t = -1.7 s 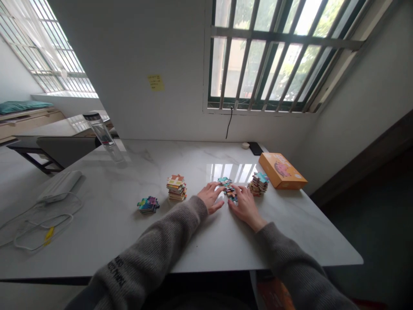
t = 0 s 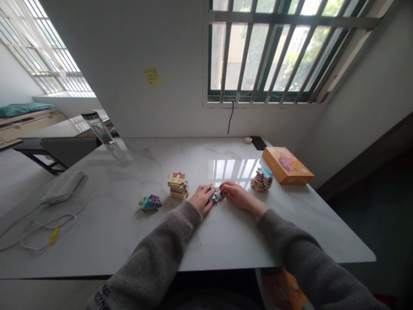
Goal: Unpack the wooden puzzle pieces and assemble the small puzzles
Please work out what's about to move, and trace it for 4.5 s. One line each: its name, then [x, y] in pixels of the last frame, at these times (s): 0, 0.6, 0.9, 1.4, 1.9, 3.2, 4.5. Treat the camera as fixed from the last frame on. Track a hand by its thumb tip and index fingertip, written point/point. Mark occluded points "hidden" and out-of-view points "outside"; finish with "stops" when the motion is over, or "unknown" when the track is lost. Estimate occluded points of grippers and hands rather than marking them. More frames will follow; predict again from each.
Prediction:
teal puzzle piece with pale patch: hidden [208, 197] [207, 197] [208, 196] [208, 196] [264, 171] [248, 170]
left hand: [211, 202]/[217, 189] [209, 203]/[211, 192] [202, 202]/[208, 193] [203, 199]/[207, 192] [208, 199]/[213, 190] [202, 201]/[207, 196] [204, 203]/[212, 195]
right hand: [229, 193]/[220, 194] [218, 198]/[213, 195] [219, 198]/[214, 195] [220, 197]/[215, 189] [218, 198]/[213, 192] [267, 175]/[269, 173] [250, 176]/[251, 172]

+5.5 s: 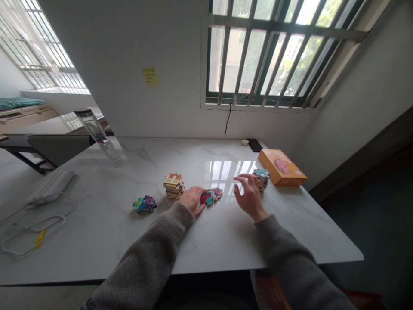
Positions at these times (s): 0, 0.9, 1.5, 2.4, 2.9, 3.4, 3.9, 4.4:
red and teal puzzle piece: [206, 198] [214, 203] [198, 215] [144, 202] stops
left hand: [202, 204]/[205, 194] [212, 208]/[217, 203] [197, 222]/[195, 215] [141, 207]/[143, 203] [142, 210]/[146, 210] [203, 213]/[208, 204] [204, 205]/[206, 200] [207, 200]/[205, 195]
right hand: [238, 185]/[235, 180] [215, 198]/[215, 186] [219, 198]/[215, 186] [220, 197]/[216, 188] [218, 198]/[212, 194] [217, 204]/[210, 197] [218, 204]/[210, 196] [217, 195]/[214, 187]

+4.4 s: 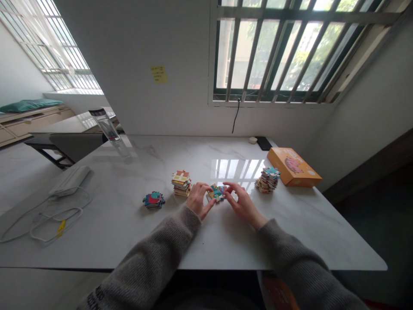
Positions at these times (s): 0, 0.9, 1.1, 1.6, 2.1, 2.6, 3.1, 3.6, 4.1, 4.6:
yellow and green puzzle piece: [214, 194] [220, 225] [219, 225] [219, 225] [219, 225] [219, 225] hidden hidden hidden hidden
white and teal puzzle piece: hidden [213, 196] [215, 195] [213, 196] [215, 193] [218, 208] [218, 221] stops
purple, teal and white puzzle piece: hidden hidden hidden hidden hidden hidden [218, 196] [218, 197] [217, 195] [219, 204]
left hand: [215, 198]/[213, 192] [217, 234]/[218, 222] [217, 221]/[217, 213] [213, 205]/[211, 198] [216, 202]/[212, 193] [217, 217]/[218, 207] [217, 223]/[218, 214] [213, 199]/[213, 195] [217, 199]/[215, 193] [217, 209]/[219, 202]
right hand: [225, 193]/[222, 186] [221, 200]/[215, 198] [217, 203]/[213, 198] [220, 203]/[213, 196] [223, 191]/[222, 185] [223, 194]/[221, 186] [226, 194]/[221, 193] [225, 197]/[218, 194] [224, 192]/[222, 188] [223, 194]/[219, 187]

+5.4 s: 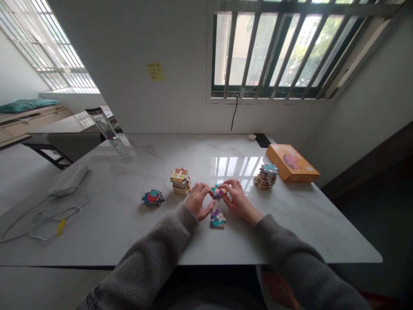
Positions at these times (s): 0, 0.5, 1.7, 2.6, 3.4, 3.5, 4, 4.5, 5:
teal, pink and purple puzzle piece: [217, 192] [217, 193] [219, 196] [218, 218] stops
teal puzzle piece with yellow and orange stripes: hidden hidden hidden [220, 190] [219, 188] [220, 187] [215, 199] [217, 195] [218, 205]
left hand: [214, 205]/[213, 199] [212, 196]/[211, 191] [215, 205]/[218, 193] [209, 227]/[211, 219] [212, 224]/[210, 217] [210, 215]/[210, 210] [211, 203]/[210, 198] [216, 202]/[212, 197] [213, 208]/[214, 204]
right hand: [223, 193]/[217, 189] [223, 193]/[217, 188] [226, 191]/[221, 191] [226, 190]/[221, 190] [225, 192]/[221, 188] [225, 191]/[223, 185] [219, 201]/[215, 190] [220, 189]/[218, 186] [219, 193]/[218, 189]

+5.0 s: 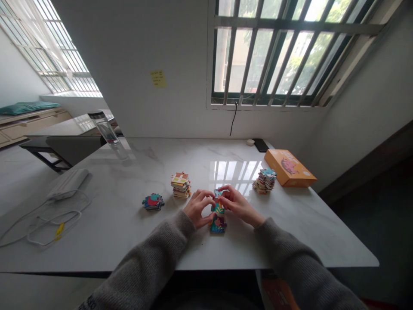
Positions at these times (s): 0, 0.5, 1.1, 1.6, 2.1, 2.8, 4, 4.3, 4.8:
teal puzzle piece with yellow and orange stripes: [218, 209] [218, 222] [218, 225] [218, 225] [218, 225] [218, 225] hidden hidden hidden
blue patterned puzzle piece: hidden [220, 194] [220, 194] [216, 209] [215, 208] [215, 200] [220, 230] [223, 228] [220, 224]
left hand: [213, 212]/[214, 208] [215, 232]/[213, 224] [214, 219]/[213, 216] [208, 208]/[212, 204] [208, 213]/[217, 203] [213, 207]/[210, 203] [220, 244]/[229, 218] [223, 238]/[226, 222] [220, 231]/[222, 220]
right hand: [219, 197]/[218, 193] [222, 194]/[218, 189] [224, 198]/[219, 193] [226, 196]/[219, 196] [223, 208]/[217, 200] [218, 199]/[214, 192] [228, 189]/[226, 181] [229, 188]/[228, 180] [224, 197]/[222, 190]

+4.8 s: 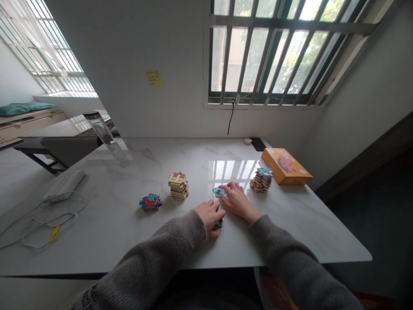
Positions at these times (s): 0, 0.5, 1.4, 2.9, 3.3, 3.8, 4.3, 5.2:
light blue puzzle piece: [219, 192] [218, 192] [215, 199] [214, 219] [214, 219] [215, 218] [213, 217] [214, 221]
left hand: [218, 230]/[220, 218] [215, 212]/[218, 201] [212, 207]/[215, 195] [208, 228]/[208, 220] [209, 227]/[209, 220] [209, 228]/[209, 221] [210, 221]/[207, 210] [213, 230]/[209, 216]
right hand: [222, 196]/[220, 189] [222, 197]/[220, 188] [217, 195]/[221, 194] [218, 228]/[216, 218] [219, 228]/[216, 215] [228, 228]/[215, 209] [217, 220]/[218, 214] [217, 230]/[217, 219]

